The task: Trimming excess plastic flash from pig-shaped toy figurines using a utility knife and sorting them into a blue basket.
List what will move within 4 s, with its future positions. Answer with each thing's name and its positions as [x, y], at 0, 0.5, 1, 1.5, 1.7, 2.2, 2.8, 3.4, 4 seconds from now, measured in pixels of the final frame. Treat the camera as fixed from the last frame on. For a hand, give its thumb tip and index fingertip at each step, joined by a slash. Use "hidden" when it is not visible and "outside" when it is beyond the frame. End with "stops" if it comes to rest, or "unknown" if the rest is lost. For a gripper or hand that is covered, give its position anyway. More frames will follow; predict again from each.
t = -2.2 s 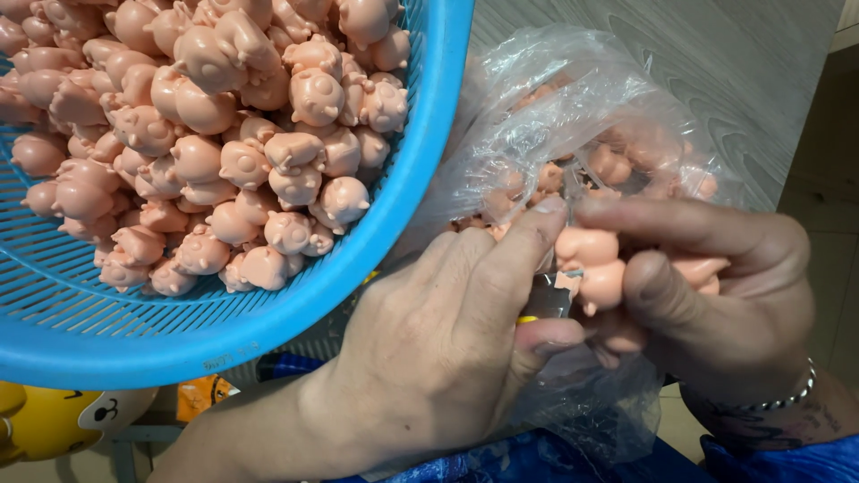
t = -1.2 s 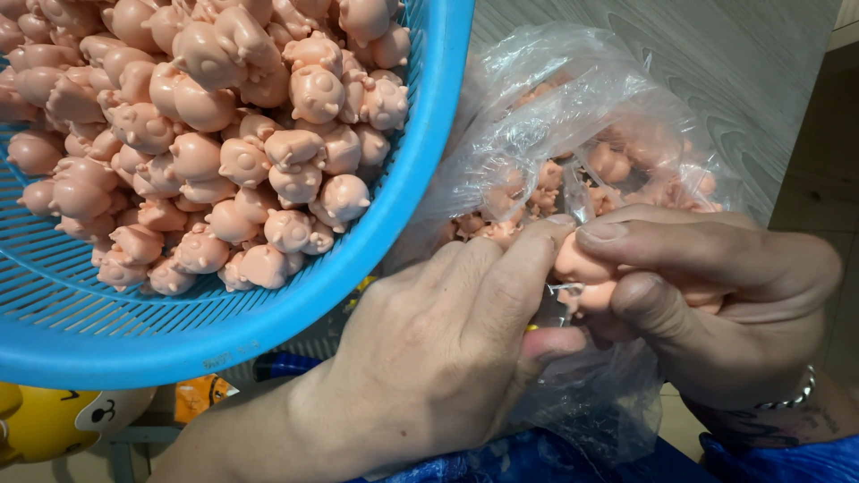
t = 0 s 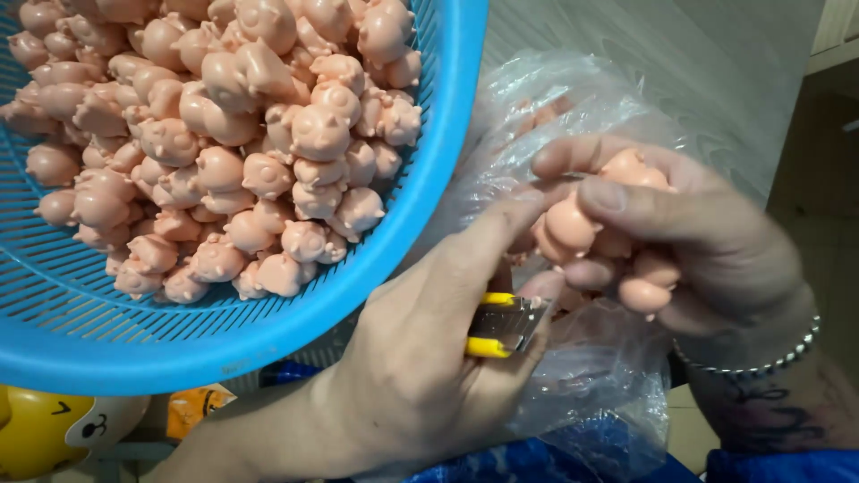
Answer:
yellow utility knife: [497, 325] [526, 325] [505, 314] [521, 323] [515, 315] [561, 315] [553, 291] [579, 325] [585, 337]
pink pig figurine: [566, 228] [578, 273] [572, 255] [578, 281] [603, 219] [608, 255] [624, 221] [626, 266] [631, 284]
pink pig figurine: [631, 181] [649, 217] hidden hidden hidden hidden hidden hidden hidden
pink pig figurine: [648, 282] [670, 266] [695, 248] [658, 278] [685, 249] [690, 297] [719, 257] [714, 251] [719, 269]
left hand: [549, 286]/[523, 197] [604, 332]/[579, 239] [587, 314]/[539, 237] [525, 334]/[540, 243] [550, 371]/[528, 200] [581, 342]/[571, 214] [571, 322]/[560, 197] [593, 362]/[600, 234] [583, 376]/[613, 262]
right hand: [608, 185]/[547, 166] [596, 218]/[568, 220] [611, 273]/[598, 229] [574, 351]/[559, 245] [598, 260]/[607, 188] [584, 296]/[615, 217] [614, 258]/[624, 176] [685, 259]/[599, 215] [670, 285]/[606, 228]

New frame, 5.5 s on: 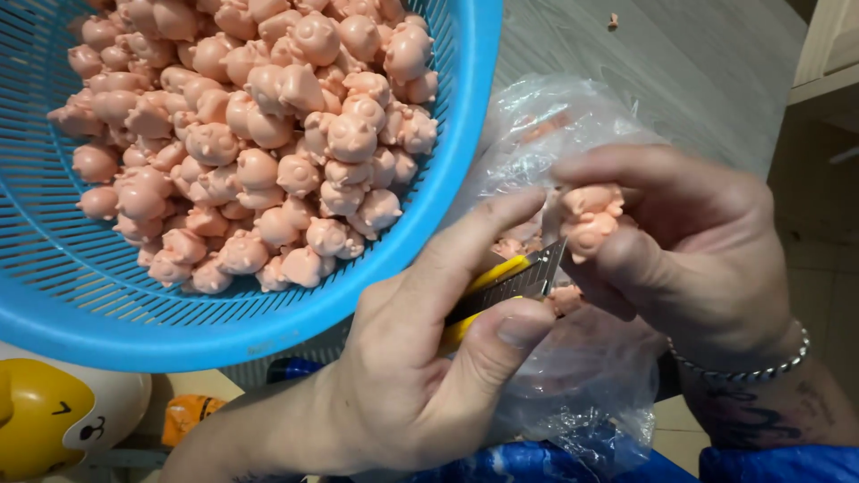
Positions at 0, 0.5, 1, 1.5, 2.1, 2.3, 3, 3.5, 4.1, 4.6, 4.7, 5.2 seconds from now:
yellow utility knife: [499, 290] [541, 294] [535, 274] [538, 277] [539, 286] [541, 286] [547, 284] [548, 290] [551, 284] [513, 368] [533, 405] [520, 400]
pink pig figurine: [589, 220] [589, 186] [588, 222] [588, 253] [588, 229] [587, 230] [582, 231] [587, 233] [588, 237] [549, 209] [509, 178] [46, 81]
left hand: [535, 311]/[528, 196] [560, 336]/[557, 212] [553, 306]/[535, 202] [552, 312]/[546, 227] [564, 318]/[540, 203] [567, 323]/[540, 208] [560, 314]/[541, 211] [559, 324]/[544, 215] [554, 320]/[547, 214] [548, 417]/[527, 251] [564, 458]/[564, 294] [540, 444]/[568, 304]
right hand: [606, 247]/[569, 173] [608, 225]/[602, 121] [589, 270]/[581, 189] [572, 288]/[584, 212] [605, 271]/[592, 177] [606, 274]/[589, 179] [596, 281]/[591, 188] [601, 289]/[595, 199] [601, 293]/[599, 203] [566, 245]/[545, 135] [516, 228]/[504, 123] [566, 106]/outside

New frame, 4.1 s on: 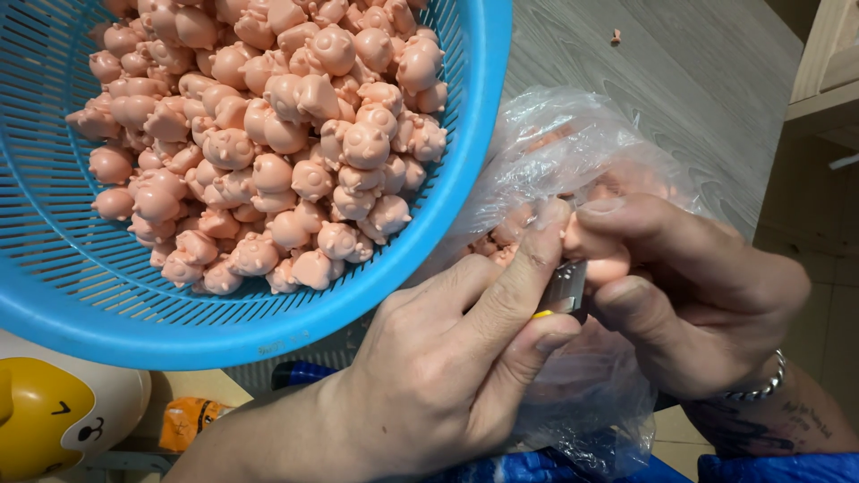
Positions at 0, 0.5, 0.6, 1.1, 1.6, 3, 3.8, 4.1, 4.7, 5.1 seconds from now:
yellow utility knife: [561, 291] [527, 373] [547, 409] [532, 404] [526, 338] [557, 309] [564, 298] [563, 296] [554, 282] [565, 299]
pink pig figurine: [596, 246] [558, 217] [520, 186] [77, 86] stops
pink pig figurine: hidden hidden hidden [579, 91] [527, 226] [606, 245] [605, 256] [604, 254] [605, 271] [607, 252]
pink pig figurine: hidden hidden hidden [636, 188] [627, 279] hidden hidden hidden hidden hidden
left hand: [564, 326]/[559, 223] [562, 421]/[541, 259] [577, 461]/[578, 301] [552, 448]/[580, 311] [557, 379]/[554, 254] [582, 345]/[561, 235] [579, 326]/[560, 234] [579, 322]/[558, 231] [565, 312]/[552, 227] [582, 326]/[557, 229]
right hand: [608, 301]/[607, 212] [574, 254]/[555, 145] [526, 236]/[515, 134] [578, 119]/outside [595, 211]/[537, 192] [608, 296]/[590, 206] [600, 298]/[608, 223] [598, 296]/[611, 223] [592, 311]/[604, 231] [606, 296]/[609, 216]

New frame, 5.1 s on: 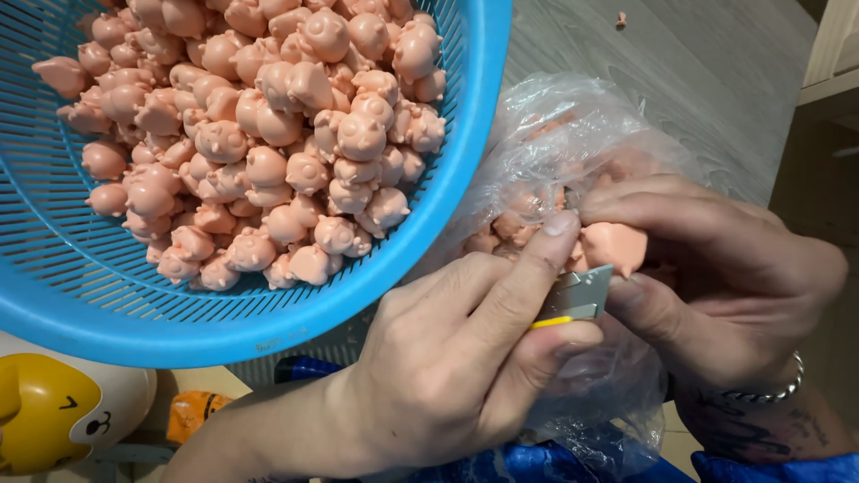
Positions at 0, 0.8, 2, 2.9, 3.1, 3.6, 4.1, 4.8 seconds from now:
yellow utility knife: [568, 298] [568, 293] [562, 312] [574, 316] [573, 315] [570, 316] [569, 322] [468, 379]
pink pig figurine: [611, 248] [607, 252] [618, 251] [616, 258] [611, 261] [611, 266] [615, 269] hidden
left hand: [585, 325]/[560, 225] [579, 319]/[562, 229] [590, 343]/[555, 233] [597, 344]/[566, 231] [597, 344]/[565, 228] [589, 345]/[576, 229] [589, 354]/[578, 230] [527, 419]/[537, 346]
right hand: [609, 293]/[613, 211] [604, 293]/[613, 216] [632, 280]/[615, 197] [659, 268]/[615, 205] [652, 267]/[614, 205] [655, 272]/[618, 208] [667, 274]/[618, 211] [457, 28]/[455, 109]

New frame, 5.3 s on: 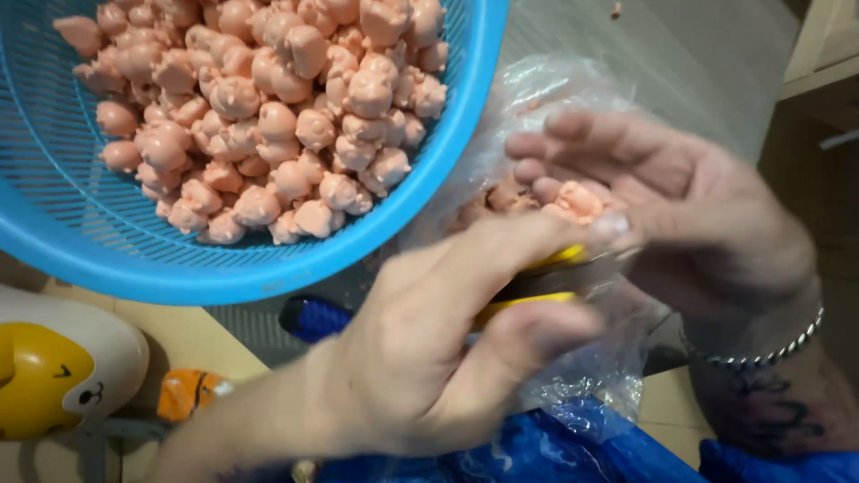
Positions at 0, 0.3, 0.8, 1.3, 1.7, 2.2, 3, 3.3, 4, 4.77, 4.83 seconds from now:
yellow utility knife: [540, 279] [488, 304] [509, 287] [514, 288] [503, 289] [519, 290] [514, 295] [518, 296] [493, 313] [477, 341] [475, 341]
pink pig figurine: [577, 205] [543, 244] [538, 245] [549, 257] [541, 236] [550, 248] [549, 260] [552, 264] [553, 251] [273, 215] [273, 215]
clear plastic bag of figurines: [550, 208] [550, 208] [550, 208] [550, 208] [550, 208] [550, 208] [550, 208] [550, 208] [550, 208] [555, 227] [553, 227]
left hand: [578, 324]/[594, 227] [522, 325]/[501, 248] [520, 314]/[506, 242] [523, 314]/[514, 249] [525, 312]/[508, 225] [534, 317]/[527, 256] [528, 318]/[516, 238] [527, 323]/[522, 253] [515, 341]/[514, 247] [495, 374]/[508, 291] [497, 373]/[510, 291]
right hand: [619, 215]/[555, 122] [570, 271]/[553, 215] [577, 297]/[554, 234] [557, 306]/[562, 238] [585, 272]/[561, 205] [579, 294]/[548, 218] [576, 299]/[543, 226] [578, 304]/[548, 231] [580, 296]/[545, 228] [459, 234]/[500, 196] [452, 235]/[496, 208]

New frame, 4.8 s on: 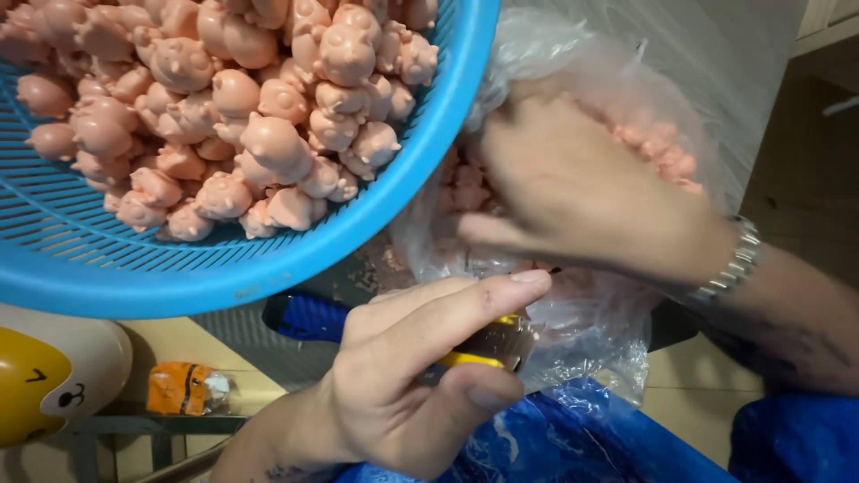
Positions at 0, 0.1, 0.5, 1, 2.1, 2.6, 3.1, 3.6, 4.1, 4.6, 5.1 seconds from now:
yellow utility knife: [489, 342] [486, 342] [462, 296] [450, 239] [492, 268] [488, 286] [438, 243] [450, 234] [476, 282] [501, 285] [473, 267]
clear plastic bag of figurines: [570, 201] [567, 201] [554, 199] [590, 201] [605, 200] [608, 221] [585, 223] [594, 220] [618, 152] stops
handful of pink pig figurines: hidden hidden hidden hidden hidden hidden hidden hidden [602, 165] [582, 208] [578, 225]
left hand: [511, 383]/[524, 281] [513, 382]/[526, 281] [510, 317]/[487, 257] [455, 267]/[428, 212] [506, 285]/[488, 219] [468, 300]/[474, 209] [438, 266]/[413, 189] [450, 267]/[422, 217] [497, 249]/[479, 160] [563, 277]/[545, 179] [543, 258]/[528, 191]
right hand: [459, 209]/[505, 166] [450, 210]/[500, 179] [588, 156]/[569, 112] [580, 95]/[564, 10] [629, 246]/[630, 198] [593, 362]/[558, 350] [549, 201]/[551, 145] [521, 158]/[485, 117] [609, 174]/[535, 133] [554, 272]/[508, 197] [552, 273]/[507, 161]

